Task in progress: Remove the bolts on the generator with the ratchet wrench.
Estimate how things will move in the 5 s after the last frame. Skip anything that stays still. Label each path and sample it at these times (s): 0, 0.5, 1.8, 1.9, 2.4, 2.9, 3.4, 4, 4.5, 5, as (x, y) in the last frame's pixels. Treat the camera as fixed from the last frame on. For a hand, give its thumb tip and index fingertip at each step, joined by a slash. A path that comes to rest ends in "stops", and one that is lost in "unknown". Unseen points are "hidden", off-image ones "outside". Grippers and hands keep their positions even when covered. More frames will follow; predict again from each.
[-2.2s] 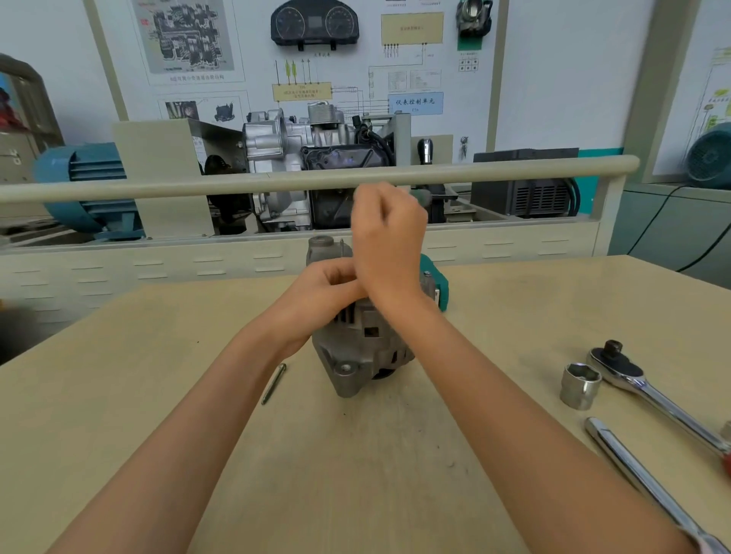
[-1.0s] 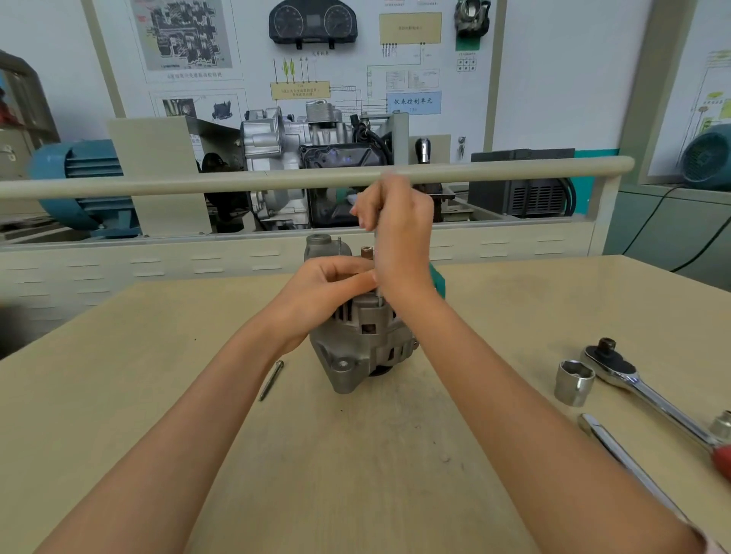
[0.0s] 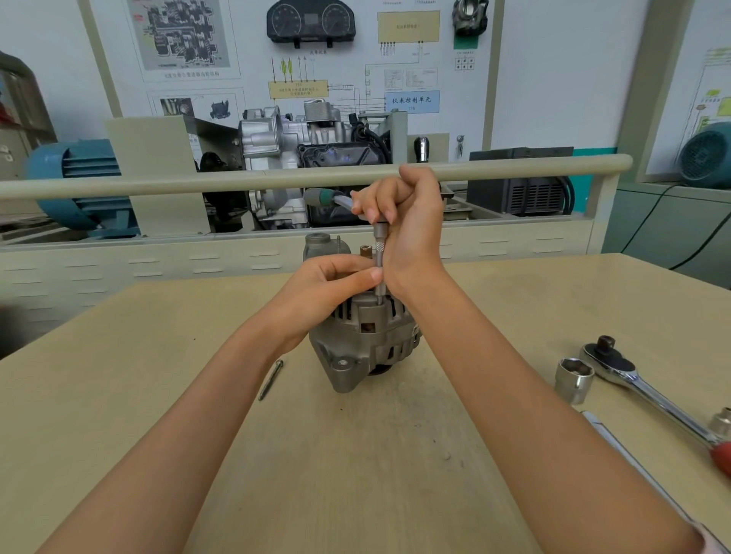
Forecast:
small ratchet wrench with green-grey handle and socket extension: (358, 208) (430, 203) (377, 207) (372, 208) (407, 205) (363, 209) (416, 202) (369, 200) (382, 206) (409, 207)
left hand: (383, 271)/(394, 270) (355, 286)/(370, 281) (383, 274)/(396, 274) (382, 271)/(395, 264) (363, 283)/(378, 288) (384, 275)/(395, 266) (357, 287)/(374, 279) (385, 281)/(395, 276) (385, 275)/(401, 267) (365, 284)/(378, 283)
right hand: (396, 169)/(389, 215) (346, 207)/(351, 224) (373, 179)/(369, 220) (381, 171)/(381, 214) (352, 201)/(347, 225) (394, 160)/(388, 215) (346, 204)/(346, 222) (377, 178)/(364, 221) (373, 178)/(362, 223) (347, 206)/(347, 232)

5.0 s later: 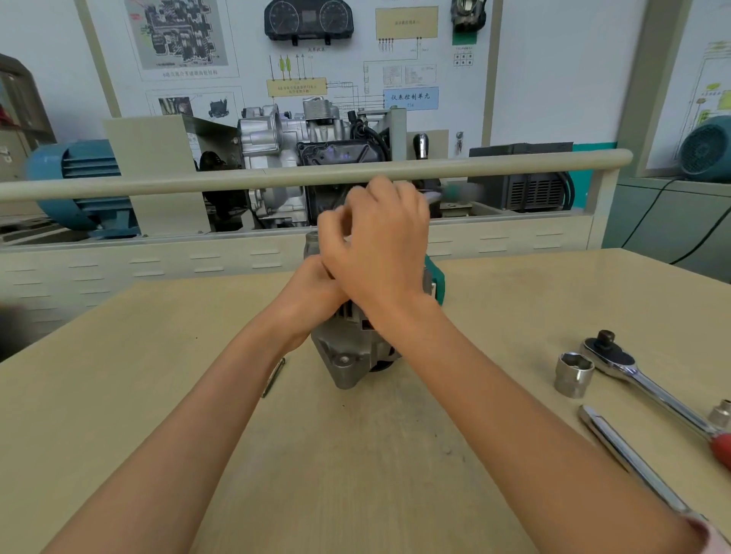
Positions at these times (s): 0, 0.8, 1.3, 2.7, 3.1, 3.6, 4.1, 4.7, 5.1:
small ratchet wrench with green-grey handle and socket extension: (409, 203) (416, 195) (428, 205) (421, 199) (361, 204) (402, 197) (364, 203) (413, 195) (359, 205)
left hand: (366, 281)/(378, 279) (365, 285)/(378, 288) (359, 282)/(375, 285) (381, 282)/(389, 278) (383, 273)/(394, 272) (380, 277)/(386, 272) (384, 272)/(400, 268) (380, 278)/(392, 275) (389, 270)/(402, 276)
right hand: (347, 204)/(347, 230) (345, 187)/(339, 220) (373, 197)/(449, 175) (396, 200)/(385, 202) (343, 207)/(315, 209) (386, 185)/(390, 173) (327, 202)/(314, 206) (392, 192)/(388, 178) (336, 209)/(329, 202)

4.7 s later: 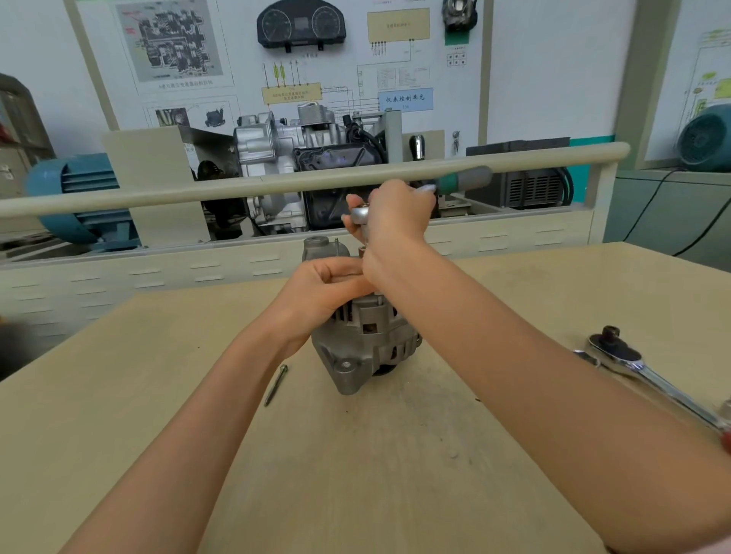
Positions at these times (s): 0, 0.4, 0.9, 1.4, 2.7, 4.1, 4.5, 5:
small ratchet wrench with green-grey handle and socket extension: (409, 198) (355, 210) (365, 207) (375, 207) (382, 206) (363, 208) (383, 208) (372, 209)
right hand: (388, 196)/(384, 182) (332, 215)/(325, 208) (335, 203)/(331, 198) (374, 211)/(363, 189) (375, 208)/(366, 191) (337, 209)/(328, 197) (381, 209)/(369, 193) (345, 206)/(340, 191)

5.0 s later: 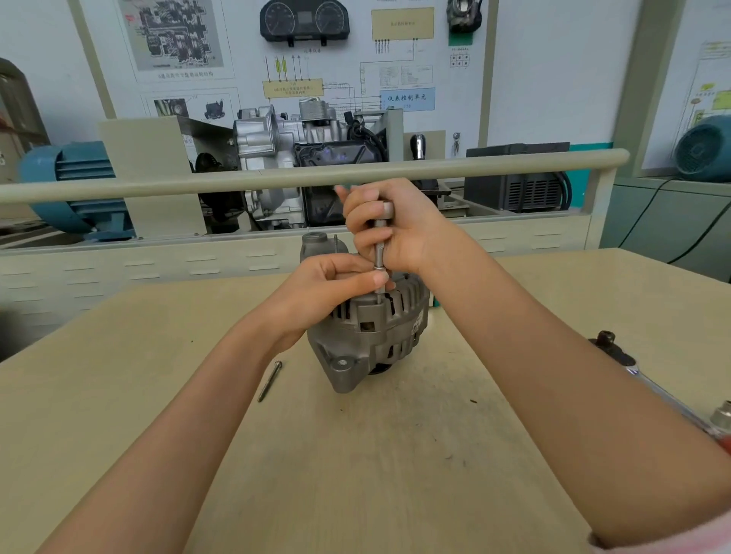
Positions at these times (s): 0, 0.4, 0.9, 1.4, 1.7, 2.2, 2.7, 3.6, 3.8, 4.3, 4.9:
small ratchet wrench with green-grey handle and socket extension: (373, 206) (411, 195) (363, 205) (394, 197) (357, 206) (391, 204) (362, 204) (361, 205) (397, 203) (363, 204) (377, 205)
right hand: (346, 202)/(341, 187) (392, 187)/(379, 180) (334, 196)/(317, 193) (377, 201)/(372, 186) (328, 203)/(317, 201) (388, 205)/(384, 186) (327, 192)/(324, 197) (326, 196)/(328, 199) (393, 196)/(375, 191) (335, 200)/(328, 197) (370, 206)/(367, 194)

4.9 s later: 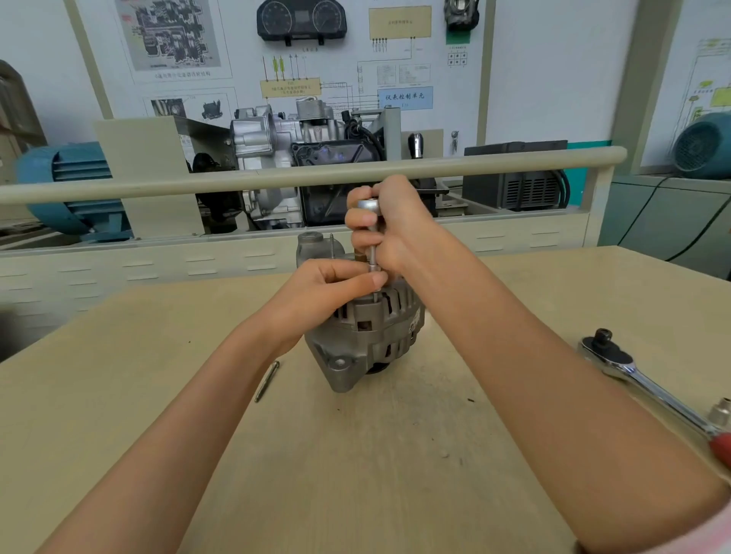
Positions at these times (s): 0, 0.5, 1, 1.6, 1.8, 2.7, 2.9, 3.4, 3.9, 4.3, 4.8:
small ratchet wrench with green-grey handle and socket extension: (372, 204) (378, 204) (363, 204) (414, 202) (392, 204) (408, 201) (365, 205) (422, 200) (362, 204) (392, 203) (399, 203)
left hand: (386, 275)/(401, 275) (387, 278)/(402, 283) (384, 272)/(400, 278) (386, 280)/(399, 279) (385, 279)/(398, 284) (384, 279)/(402, 286) (387, 280)/(391, 298) (385, 285)/(402, 292) (387, 282)/(401, 286) (394, 278)/(396, 294) (388, 285)/(405, 291)
right hand: (365, 206)/(362, 193) (374, 201)/(363, 191) (347, 205)/(346, 201) (401, 199)/(386, 199) (392, 199)/(378, 197) (403, 197)/(389, 197) (343, 198)/(334, 202) (412, 191)/(381, 193) (345, 206)/(335, 201) (387, 202)/(364, 195) (403, 196)/(381, 197)

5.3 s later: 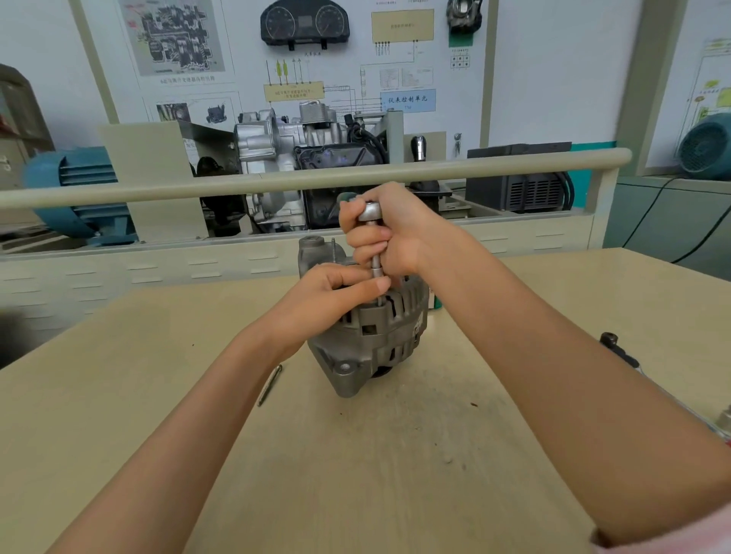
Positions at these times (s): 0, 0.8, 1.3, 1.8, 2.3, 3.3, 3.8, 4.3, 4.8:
small ratchet wrench with green-grey handle and socket extension: (365, 209) (367, 209) (403, 206) (397, 207) (369, 210) (391, 211) (380, 210) (409, 201) (355, 206)
left hand: (388, 281)/(405, 287) (388, 284)/(401, 297) (394, 286)/(396, 298) (392, 286)/(395, 299) (388, 282)/(404, 288) (393, 286)/(407, 290) (392, 283)/(408, 281) (388, 285)/(406, 290) (389, 280)/(406, 279)
right hand: (352, 214)/(350, 205) (349, 204)/(355, 206) (392, 201)/(371, 198) (394, 202)/(385, 204) (353, 212)/(357, 205) (385, 211)/(382, 204) (372, 206)/(370, 193) (400, 193)/(380, 194) (324, 199)/(336, 196)

